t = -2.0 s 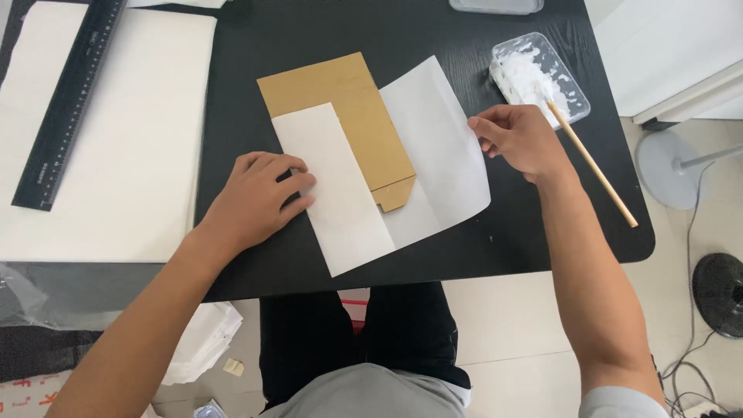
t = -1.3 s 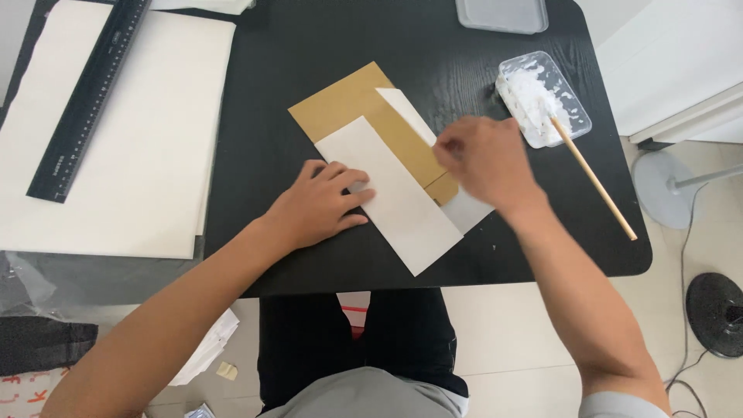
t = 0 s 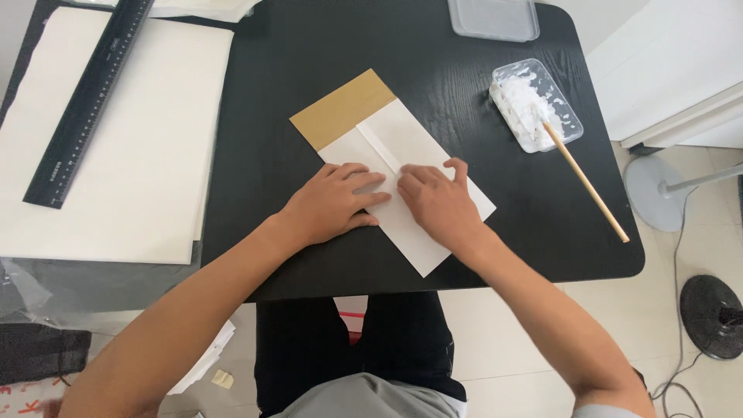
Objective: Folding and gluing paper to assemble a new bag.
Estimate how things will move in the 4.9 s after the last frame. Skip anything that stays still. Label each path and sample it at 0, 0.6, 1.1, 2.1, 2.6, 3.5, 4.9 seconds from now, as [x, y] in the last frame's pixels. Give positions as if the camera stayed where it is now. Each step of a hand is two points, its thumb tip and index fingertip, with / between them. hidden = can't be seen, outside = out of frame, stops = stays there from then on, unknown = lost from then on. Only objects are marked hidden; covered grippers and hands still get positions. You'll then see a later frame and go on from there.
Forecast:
white paper sheet: [405, 183] [407, 182] [403, 178] [391, 182] [379, 185] [380, 176] [377, 177]
brown cardboard template: [344, 108] [351, 103] [344, 102] [348, 98] [345, 89] stops
left hand: [378, 223]/[387, 198] [362, 155]/[357, 135] [385, 189]/[390, 163] [406, 276]/[415, 249] [404, 280]/[412, 270] [365, 141]/[351, 116] [360, 232]/[358, 206]
right hand: [407, 191]/[403, 187] [391, 213]/[408, 183] [389, 234]/[418, 194] [384, 150]/[368, 133] [360, 132]/[350, 109] [384, 126]/[363, 99] [371, 140]/[359, 119]

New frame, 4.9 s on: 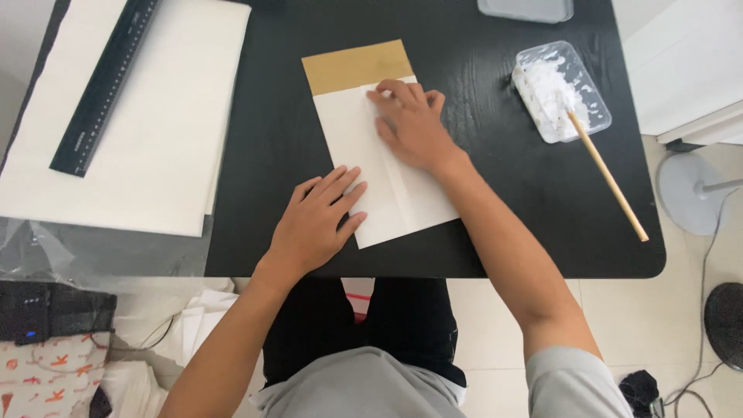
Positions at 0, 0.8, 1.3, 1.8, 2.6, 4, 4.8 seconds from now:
brown cardboard template: [358, 66] [356, 73] [353, 77] [339, 84] [342, 84] [367, 82] [376, 75]
left hand: [365, 215]/[365, 189] [363, 214]/[364, 188] [365, 215]/[367, 188] [366, 195]/[370, 177] [365, 204]/[366, 180] [349, 189]/[357, 169] [349, 177]/[354, 175]
right hand: [382, 122]/[371, 100] [418, 254]/[427, 219] [415, 266]/[431, 236] [388, 268]/[407, 227] [366, 261]/[386, 221] [424, 187]/[417, 165] [419, 180]/[413, 165]

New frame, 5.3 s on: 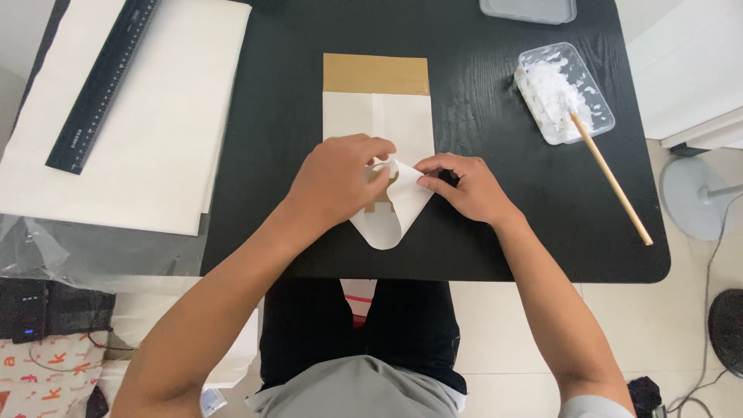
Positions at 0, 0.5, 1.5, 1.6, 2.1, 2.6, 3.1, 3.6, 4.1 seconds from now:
white paper sheet: [380, 164] [382, 163] [384, 150] stops
left hand: [392, 168]/[393, 152] [388, 146]/[394, 145] [344, 167]/[346, 161] [345, 166]/[346, 160] [343, 165]/[349, 165] [345, 166]/[350, 163] [345, 165]/[351, 163] [342, 174]/[345, 172] [353, 220]/[357, 212]
right hand: [417, 180]/[410, 170] [422, 179]/[415, 168] [433, 163]/[432, 159] [433, 162]/[430, 158] [437, 183]/[432, 176] [433, 200]/[429, 196] [420, 235]/[399, 238] [446, 194]/[431, 186] [450, 196]/[431, 183]

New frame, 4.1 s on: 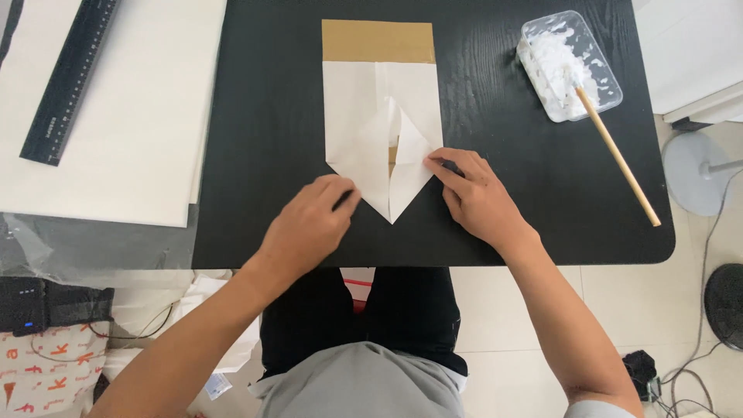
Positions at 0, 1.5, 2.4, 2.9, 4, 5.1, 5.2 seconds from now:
brown cardboard template: [378, 42] [372, 42] [373, 40] [372, 43] [365, 34] stops
left hand: [348, 207]/[353, 199] [398, 132]/[378, 102] [402, 113]/[390, 101] [341, 144]/[347, 140] [345, 139]/[354, 126] [346, 137]/[354, 130] [349, 129]/[354, 132]
right hand: [450, 180]/[429, 166] [431, 144]/[424, 133] [430, 148]/[426, 135] [427, 142]/[421, 135] [418, 133]/[413, 119] [413, 134]/[407, 112] [411, 133]/[407, 109]

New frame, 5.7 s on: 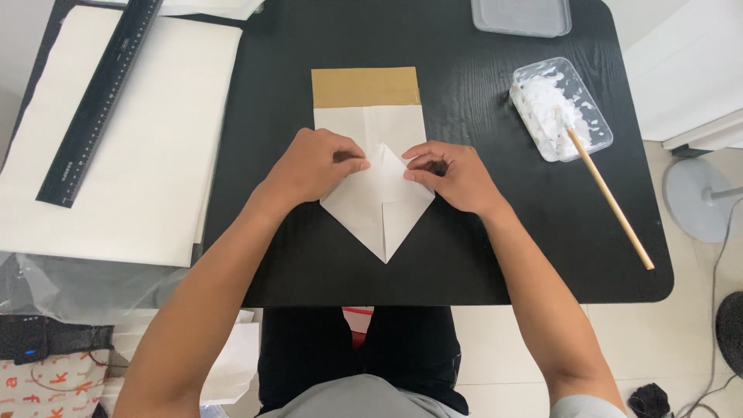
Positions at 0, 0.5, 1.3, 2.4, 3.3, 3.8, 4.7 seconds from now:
left hand: [362, 158]/[366, 159] [372, 145]/[377, 140] [375, 148]/[380, 137] [371, 143]/[378, 141] [343, 176]/[349, 164] [350, 168]/[357, 161] [357, 168]/[361, 167]

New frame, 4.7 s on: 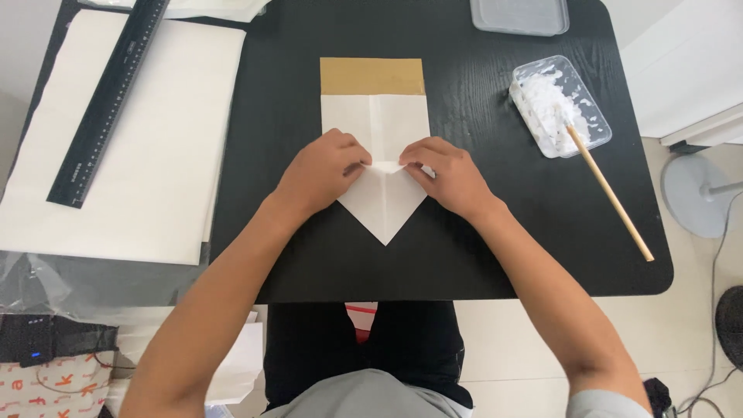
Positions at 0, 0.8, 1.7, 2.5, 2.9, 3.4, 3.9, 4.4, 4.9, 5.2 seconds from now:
white paper sheet: [378, 163] [378, 166] [378, 171] [379, 171] [377, 162] [384, 151] [388, 143] [386, 145] [390, 141] [391, 138]
brown cardboard template: [373, 77] [368, 79] [368, 84] [371, 83] [357, 77] [372, 63] [385, 56] [383, 58] [390, 53] [392, 50]
left hand: [360, 166]/[364, 165] [361, 204]/[378, 195] [352, 175]/[356, 160] [352, 180]/[354, 180] [352, 184]/[356, 175] [356, 178]/[361, 164] [359, 169]/[366, 157] [360, 154]/[362, 143] [368, 159]/[370, 165] [366, 165]/[383, 169]
right hand: [409, 165]/[399, 163] [418, 198]/[388, 200] [429, 175]/[420, 155] [415, 216]/[408, 216] [429, 241]/[410, 219] [434, 225]/[409, 219] [434, 224]/[402, 224] [429, 152]/[417, 135] [418, 159]/[401, 162] [428, 173]/[397, 169]

